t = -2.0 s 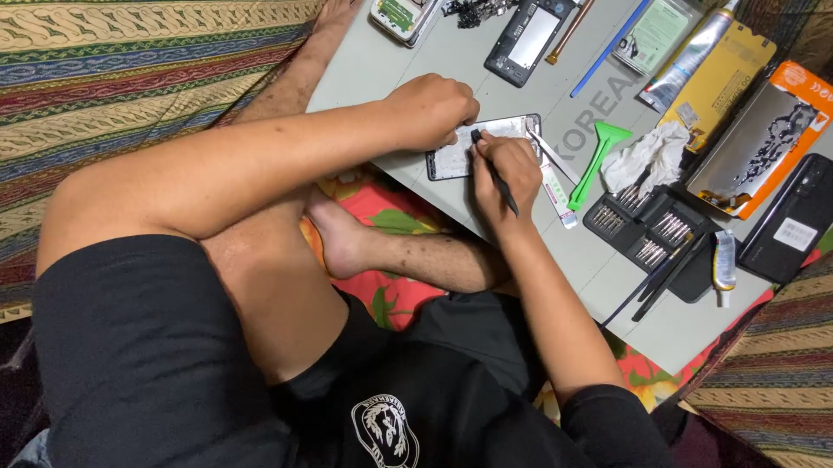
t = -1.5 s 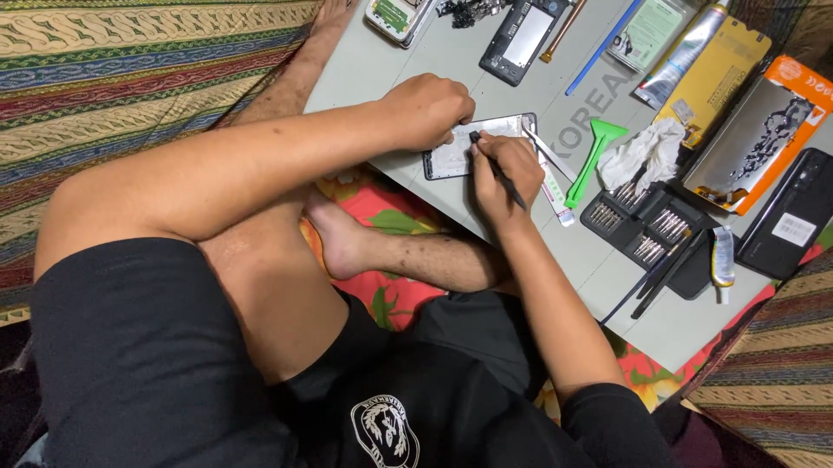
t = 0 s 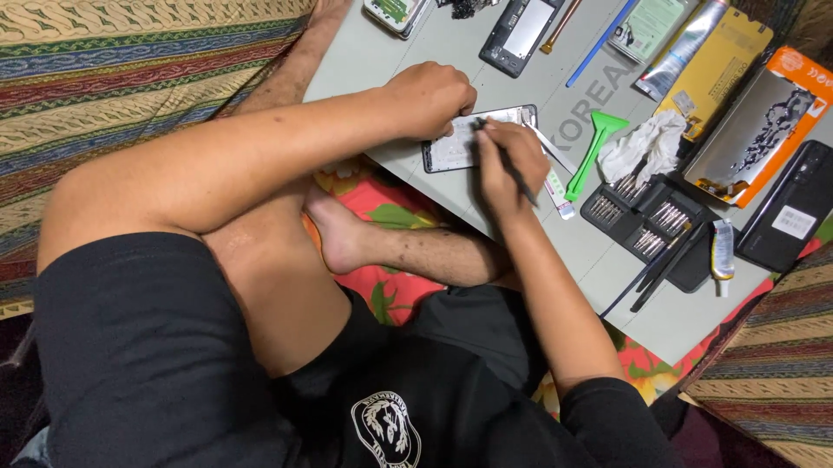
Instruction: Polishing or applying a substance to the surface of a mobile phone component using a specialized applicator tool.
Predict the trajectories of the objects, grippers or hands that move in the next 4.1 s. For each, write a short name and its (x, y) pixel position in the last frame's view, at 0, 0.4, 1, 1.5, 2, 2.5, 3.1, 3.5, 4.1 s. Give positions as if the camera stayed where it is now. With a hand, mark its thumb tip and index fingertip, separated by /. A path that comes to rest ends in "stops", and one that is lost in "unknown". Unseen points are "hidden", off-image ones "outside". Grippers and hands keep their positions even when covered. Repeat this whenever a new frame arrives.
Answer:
black spudger tool: (509, 164) (532, 165) (533, 167) (532, 165) (533, 163) (529, 161) (521, 163) stops
left hand: (442, 124)/(456, 110) (463, 119)/(458, 111) (455, 111)/(459, 108) (459, 111)/(457, 104) (454, 109)/(453, 108) (464, 106)/(463, 102) (459, 100)/(456, 96) (457, 105)/(457, 107) (463, 101)/(461, 92)
right hand: (481, 136)/(489, 134) (518, 138)/(513, 133) (522, 138)/(513, 131) (519, 136)/(514, 129) (529, 137)/(512, 131) (523, 133)/(508, 126) (500, 138)/(501, 140) stops

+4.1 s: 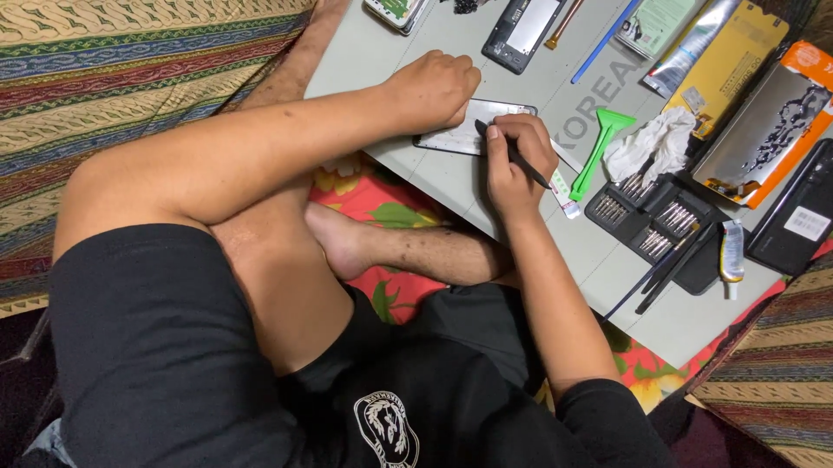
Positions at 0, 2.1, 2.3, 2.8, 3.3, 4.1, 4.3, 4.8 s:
black spudger tool: (513, 155) (519, 160) (520, 163) (517, 160) (555, 165) (514, 212) (509, 196) (514, 196)
left hand: (460, 94)/(458, 85) (454, 23)/(465, 17) (460, 19)/(464, 15) (470, 10)/(470, 7) (445, 152)/(480, 98) (457, 138)/(460, 67) (451, 136)/(453, 73) (450, 138)/(453, 74)
right hand: (494, 132)/(495, 134) (506, 133)/(492, 136) (507, 137)/(495, 136) (497, 142)/(499, 136) (533, 146)/(543, 142) (503, 201)/(504, 185) (502, 192)/(502, 167) (502, 185)/(498, 171)

